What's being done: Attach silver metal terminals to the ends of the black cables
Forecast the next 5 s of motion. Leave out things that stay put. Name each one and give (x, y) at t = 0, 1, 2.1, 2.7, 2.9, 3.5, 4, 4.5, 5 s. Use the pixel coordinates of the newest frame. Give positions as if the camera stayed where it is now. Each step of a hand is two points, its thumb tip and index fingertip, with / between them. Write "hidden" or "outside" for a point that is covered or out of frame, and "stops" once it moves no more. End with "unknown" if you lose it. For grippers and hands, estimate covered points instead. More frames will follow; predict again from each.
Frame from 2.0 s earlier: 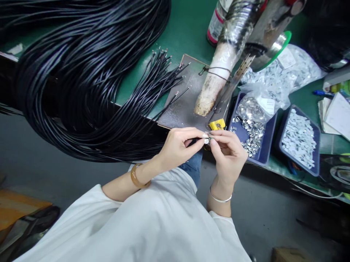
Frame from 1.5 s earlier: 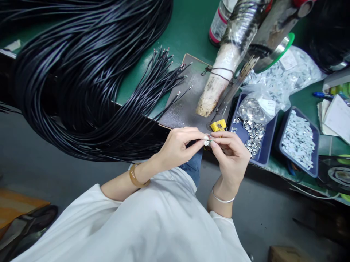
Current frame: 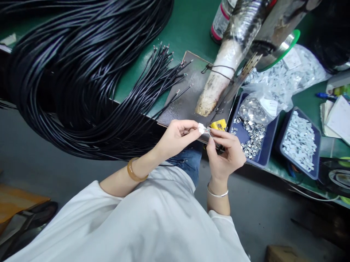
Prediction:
black cable: (189, 131) (190, 128) (190, 128) (188, 131) (188, 131) (187, 130) (189, 130) (188, 139) (187, 145)
left hand: (209, 132)/(206, 137) (208, 129)/(205, 131) (207, 128)/(206, 132) (208, 131)/(209, 134) (206, 130)/(211, 131) (205, 129)/(211, 129) (204, 130)/(211, 130) (204, 136)/(211, 135) (200, 139)/(210, 136)
right hand: (210, 138)/(210, 139) (211, 134)/(213, 134) (209, 133)/(211, 134) (211, 132)/(211, 132) (211, 131)/(211, 131) (210, 132)/(212, 134) (209, 131)/(210, 131) (208, 140)/(211, 137) (207, 139)/(206, 141)

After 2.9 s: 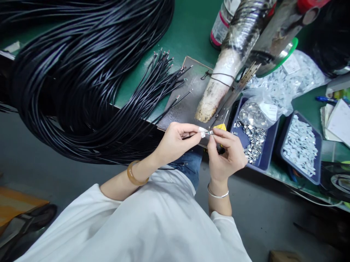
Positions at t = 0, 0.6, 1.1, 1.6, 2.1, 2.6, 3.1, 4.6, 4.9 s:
black cable: (188, 136) (187, 135) (189, 134) (188, 143) (187, 150) (189, 137) (191, 135) (192, 159) (156, 170)
silver metal terminal: (210, 132) (210, 132) (210, 131) (210, 137) (208, 139) (211, 133) (212, 132) (203, 162) hidden
left hand: (206, 136)/(211, 137) (205, 135)/(211, 135) (204, 136)/(211, 135) (204, 142)/(211, 141) (200, 144)/(210, 142) (209, 137)/(210, 138) (209, 135)/(210, 135) (196, 161)/(199, 163) (172, 111)/(175, 105)
right hand: (211, 137)/(211, 136) (210, 138)/(212, 139) (209, 137)/(210, 137) (208, 145)/(211, 143) (207, 145)/(206, 146) (214, 142)/(216, 143) (212, 137)/(213, 139) unknown

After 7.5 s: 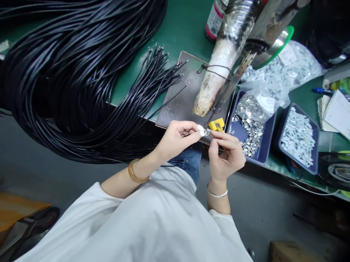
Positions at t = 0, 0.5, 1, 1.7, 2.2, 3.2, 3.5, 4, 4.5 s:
silver metal terminal: (208, 132) (207, 130) (208, 125) (209, 126) (208, 127) (209, 132) (207, 131) (207, 124) (207, 127)
left hand: (206, 135)/(205, 137) (205, 133)/(204, 136) (206, 127)/(205, 130) (206, 128)/(204, 131) (205, 129)/(204, 133) (206, 137)/(206, 139) (205, 134)/(206, 137) (202, 126)/(206, 128) (201, 129)/(205, 130)
right hand: (212, 140)/(214, 141) (208, 138)/(210, 141) (209, 132)/(211, 133) (209, 133)/(211, 133) (208, 133)/(209, 133) (207, 137)/(208, 138) (209, 137)/(211, 136) (207, 131)/(208, 130) (208, 133)/(210, 131)

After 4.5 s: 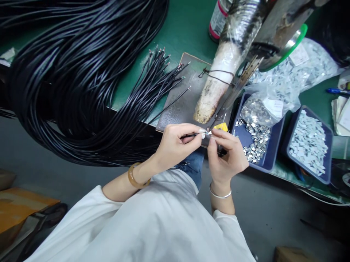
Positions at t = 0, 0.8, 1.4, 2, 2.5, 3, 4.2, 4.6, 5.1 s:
black cable: (189, 135) (186, 147) (202, 152) (189, 137) (189, 137) (187, 164) hidden hidden hidden
black cable: (176, 100) (176, 100) (176, 100) (176, 100) (176, 100) (176, 100) (185, 142) (189, 147) (191, 143)
silver metal terminal: (209, 133) (212, 142) (213, 143) (210, 133) (211, 134) (197, 170) hidden hidden hidden
silver metal terminal: hidden hidden hidden hidden hidden hidden (238, 131) (212, 141) (214, 137)
thin silver solder wire: (224, 119) (233, 136) (222, 123) hidden hidden hidden (252, 93) (241, 105) (222, 125)
left hand: (203, 135)/(207, 137) (202, 148)/(209, 147) (202, 151)/(213, 145) (206, 137)/(206, 139) (204, 137)/(206, 138) (192, 164)/(193, 168) (202, 145)/(201, 143) (209, 146)/(206, 149) (212, 145)/(204, 149)
right hand: (210, 140)/(212, 139) (230, 155)/(235, 153) (211, 148)/(208, 152) (211, 142)/(214, 143) (211, 143)/(214, 145) unknown

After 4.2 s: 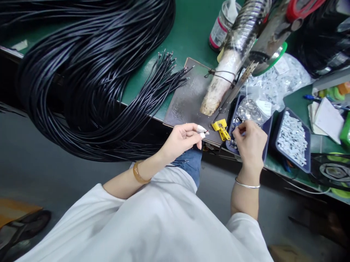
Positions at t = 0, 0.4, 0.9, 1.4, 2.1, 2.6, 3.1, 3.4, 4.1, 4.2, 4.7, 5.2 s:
black cable: (191, 133) (196, 137) (198, 134) (196, 129) (198, 124) (197, 124) (197, 124) (197, 124) (198, 124) (198, 124) (199, 128) (194, 131)
silver metal terminal: (235, 127) (216, 132) (217, 128) (213, 129) (215, 124) (214, 124) (214, 125) (214, 126) (215, 125) (215, 125) (214, 129) (213, 129)
thin silver solder wire: (247, 95) (238, 104) (224, 118) hidden hidden hidden hidden hidden hidden hidden (224, 117) hidden
left hand: (207, 135)/(205, 134) (214, 136)/(210, 139) (216, 134)/(208, 139) (214, 131)/(211, 133) (213, 125)/(210, 129) (210, 126)/(208, 131) (210, 126)/(208, 131) (210, 126)/(209, 131) (211, 126)/(212, 128) (210, 126)/(211, 129) (211, 132)/(210, 133) (211, 132)/(211, 135)
right hand: (239, 130)/(239, 132) (219, 136)/(218, 137) (222, 137)/(219, 135) (217, 136)/(218, 136) (216, 131)/(216, 132) (215, 133)/(216, 134) (213, 131)/(214, 131) (213, 132)/(214, 132) (213, 131)/(215, 131) (213, 132)/(215, 132) (217, 130)/(219, 131) (212, 135)/(214, 135)

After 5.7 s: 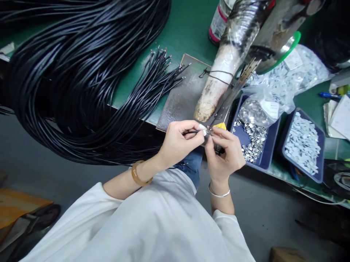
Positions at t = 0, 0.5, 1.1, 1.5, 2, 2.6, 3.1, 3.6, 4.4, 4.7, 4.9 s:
black cable: (190, 132) (189, 132) (189, 134) (190, 139) (190, 134) (189, 136) (188, 147) (189, 140) (191, 139) (193, 161) (187, 164)
silver metal terminal: (209, 132) (208, 132) (208, 132) (210, 136) (210, 133) (209, 134) (210, 137) (210, 136) (211, 137) (206, 166) (199, 168)
thin silver solder wire: hidden hidden hidden hidden hidden hidden hidden (230, 134) (253, 148) (263, 153) (250, 119)
left hand: (205, 133)/(205, 136) (204, 134)/(204, 137) (204, 134)/(202, 140) (204, 140)/(205, 142) (206, 136)/(206, 139) (208, 137)/(205, 140) (204, 143)/(207, 145) (204, 139)/(207, 141) (207, 141)/(208, 143) (197, 165)/(200, 170) (193, 164)/(196, 166)
right hand: (208, 139)/(209, 138) (207, 140)/(209, 141) (207, 141)/(209, 142) (213, 138)/(216, 139) (208, 140)/(209, 140) (208, 142)/(209, 143) (211, 144)/(209, 144) (233, 148)/(244, 143) (212, 143)/(214, 145) (271, 170)/(310, 174) (249, 141)/(253, 142)

